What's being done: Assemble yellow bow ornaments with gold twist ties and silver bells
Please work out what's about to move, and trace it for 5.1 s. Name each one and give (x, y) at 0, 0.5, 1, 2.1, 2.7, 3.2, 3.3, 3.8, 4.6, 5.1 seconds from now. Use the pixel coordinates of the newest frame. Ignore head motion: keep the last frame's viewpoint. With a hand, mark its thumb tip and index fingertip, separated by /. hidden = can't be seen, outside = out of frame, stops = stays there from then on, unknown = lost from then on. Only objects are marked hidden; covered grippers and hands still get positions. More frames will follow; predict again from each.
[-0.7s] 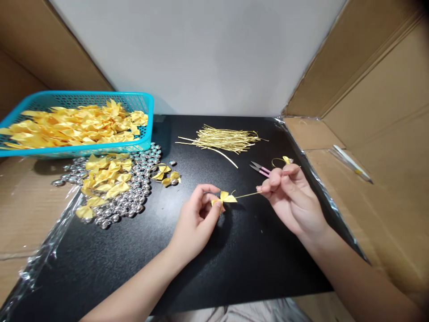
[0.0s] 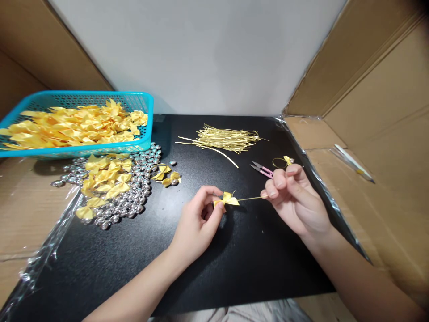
yellow ribbon bow: (226, 201) (223, 205) (224, 207) (227, 201) (227, 206) (224, 208) (228, 209) (243, 210) (247, 208) (242, 199)
gold twist tie: (251, 199) (246, 192) (243, 192) (254, 197) (248, 203) (246, 202) (247, 203) (253, 206) (237, 205) (236, 200)
left hand: (224, 204)/(224, 200) (222, 205)/(226, 199) (222, 207)/(229, 201) (222, 206)/(228, 189) (224, 213)/(231, 210) (199, 190)/(203, 188) (189, 186)/(192, 184) (146, 195)/(144, 194) (234, 184)/(231, 180) (229, 185)/(239, 191)
right hand: (287, 179)/(291, 178) (282, 167)/(284, 166) (267, 167)/(272, 167) (293, 175)/(298, 171) (264, 175)/(264, 173) (265, 178)/(265, 176) (265, 178)/(265, 176) (262, 184)/(261, 183) (245, 196)/(238, 191) (240, 207)/(248, 209)

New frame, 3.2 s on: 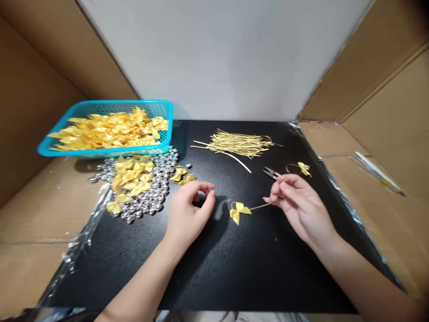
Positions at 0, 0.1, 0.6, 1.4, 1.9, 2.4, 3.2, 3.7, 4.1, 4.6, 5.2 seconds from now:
yellow ribbon bow: (239, 211) (242, 212) (258, 214) (261, 212) (256, 203) (258, 202) (276, 208) (251, 206) (248, 206) (262, 229) (282, 235)
gold twist tie: (260, 207) (261, 208) (267, 211) (252, 209) (250, 204) (256, 204) (248, 199) (244, 194) (239, 193) (265, 214) (257, 223)
silver bell: hidden hidden hidden (245, 193) (245, 198) (254, 205) (254, 205) (251, 209) (250, 212) hidden hidden
left hand: (214, 192)/(217, 190) (205, 188)/(207, 186) (165, 194)/(164, 193) (250, 188)/(245, 184) (244, 189)/(253, 195) (255, 205)/(257, 204) (238, 193)/(244, 195) (234, 182)/(235, 186) (228, 180)/(230, 185) (262, 209)/(272, 211) (254, 208)/(248, 217)
right hand: (281, 184)/(280, 181) (280, 184)/(280, 182) (277, 190)/(276, 188) (259, 200)/(253, 195) (254, 211)/(262, 214) (253, 209)/(262, 208) (254, 206)/(254, 207) (253, 206)/(256, 209) (250, 210)/(250, 206) (257, 218)/(254, 222) (274, 212)/(267, 213)

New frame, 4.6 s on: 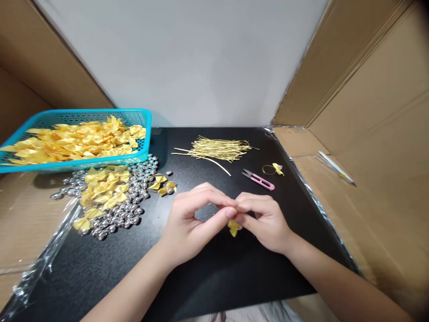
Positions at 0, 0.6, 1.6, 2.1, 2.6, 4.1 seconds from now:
yellow ribbon bow: (234, 227) (250, 230) (261, 221) (256, 225) (250, 225) (229, 207)
gold twist tie: (235, 213) (231, 223) (240, 224) (287, 184) (237, 229) (238, 202)
left hand: (233, 209)/(239, 209) (230, 209)/(226, 219) (222, 208)/(218, 214) (247, 214)/(246, 223) (247, 218)/(243, 230) (228, 211)/(230, 216)
right hand: (230, 218)/(227, 222) (242, 211)/(238, 213) (285, 195)/(282, 199) (280, 198)/(276, 202) (276, 200)/(272, 204) (246, 181)/(245, 187)

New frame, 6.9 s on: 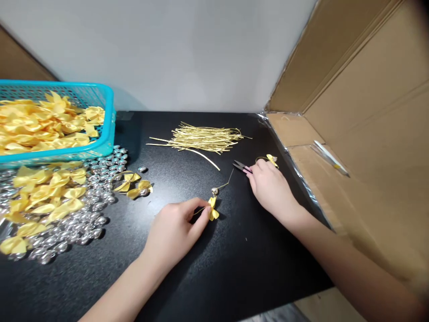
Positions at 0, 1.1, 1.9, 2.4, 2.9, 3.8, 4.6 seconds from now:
pink thread snips: (249, 170) (229, 204) (225, 204) (225, 204) (225, 203) (230, 195) (266, 169)
left hand: (210, 210)/(210, 213) (204, 213)/(203, 211) (202, 207)/(200, 216) (202, 206)/(200, 215) (202, 205)/(199, 215) (198, 199)/(195, 209) (204, 212)/(203, 197)
right hand: (251, 173)/(250, 176) (226, 211)/(230, 206) (222, 210)/(224, 209) (222, 210)/(225, 209) (222, 210)/(225, 205) (227, 202)/(229, 198) (258, 171)/(260, 170)

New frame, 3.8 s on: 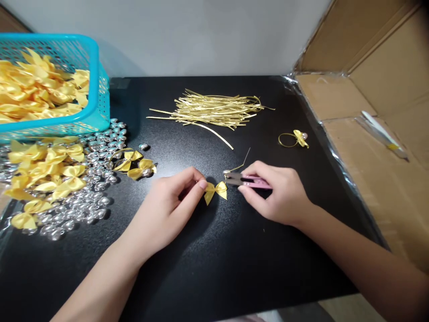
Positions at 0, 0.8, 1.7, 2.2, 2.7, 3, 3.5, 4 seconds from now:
yellow ribbon bow: (215, 190) (216, 192) (216, 192) (220, 192) (213, 187) (203, 188) (202, 195) (218, 213)
gold twist tie: (241, 165) (241, 165) (241, 165) (238, 177) (234, 195) (233, 188) (241, 203) hidden
silver bell: (227, 174) (227, 174) (227, 174) (227, 174) (219, 195) (210, 195) (213, 202) (220, 221)
pink thread snips: (251, 182) (301, 147) (285, 156) (267, 152) stops
left hand: (206, 182)/(203, 194) (214, 197)/(212, 180) (234, 196)/(227, 165) (216, 190)/(219, 187) (211, 188)/(212, 189) (210, 190)/(213, 194) (213, 197)/(218, 189) (217, 203)/(225, 212)
right hand: (241, 187)/(244, 182) (280, 150)/(282, 149) (270, 156)/(262, 146) (238, 164)/(237, 170) (250, 188)/(246, 196) (285, 190)/(278, 186) (307, 182)/(306, 185) (272, 175)/(273, 176)

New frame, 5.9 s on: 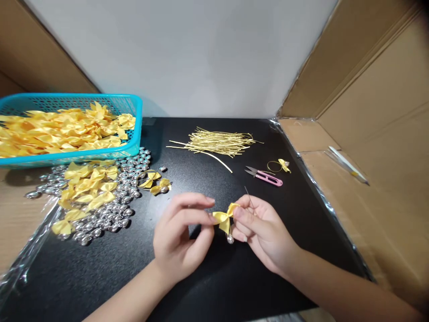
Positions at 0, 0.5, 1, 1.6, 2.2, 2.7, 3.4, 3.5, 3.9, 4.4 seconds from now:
yellow ribbon bow: (226, 217) (215, 204) (224, 206) (227, 210) (242, 231) (242, 234) (235, 214) (235, 213) (230, 212) (234, 216)
gold twist tie: (246, 191) (225, 208) hidden hidden (234, 238) (239, 230) (246, 221) (246, 223) (242, 220) (279, 202)
silver bell: (231, 239) (232, 212) (224, 212) (226, 218) (233, 234) (240, 249) hidden hidden hidden hidden
left hand: (210, 219)/(216, 224) (215, 207)/(212, 211) (226, 204)/(224, 212) (227, 207)/(226, 212) (240, 236)/(231, 239) (246, 240)/(236, 234) (240, 219)/(236, 211) (241, 219)/(238, 208) (233, 216)/(237, 210) (229, 231)/(245, 219)
right hand: (232, 209)/(238, 217) (257, 209)/(243, 211) (256, 219)/(225, 227) (254, 190)/(221, 186) (269, 184)/(269, 229) (269, 195)/(262, 230) (268, 185)/(260, 193) (269, 187)/(261, 193) (269, 197)/(266, 213) (238, 213)/(261, 219)

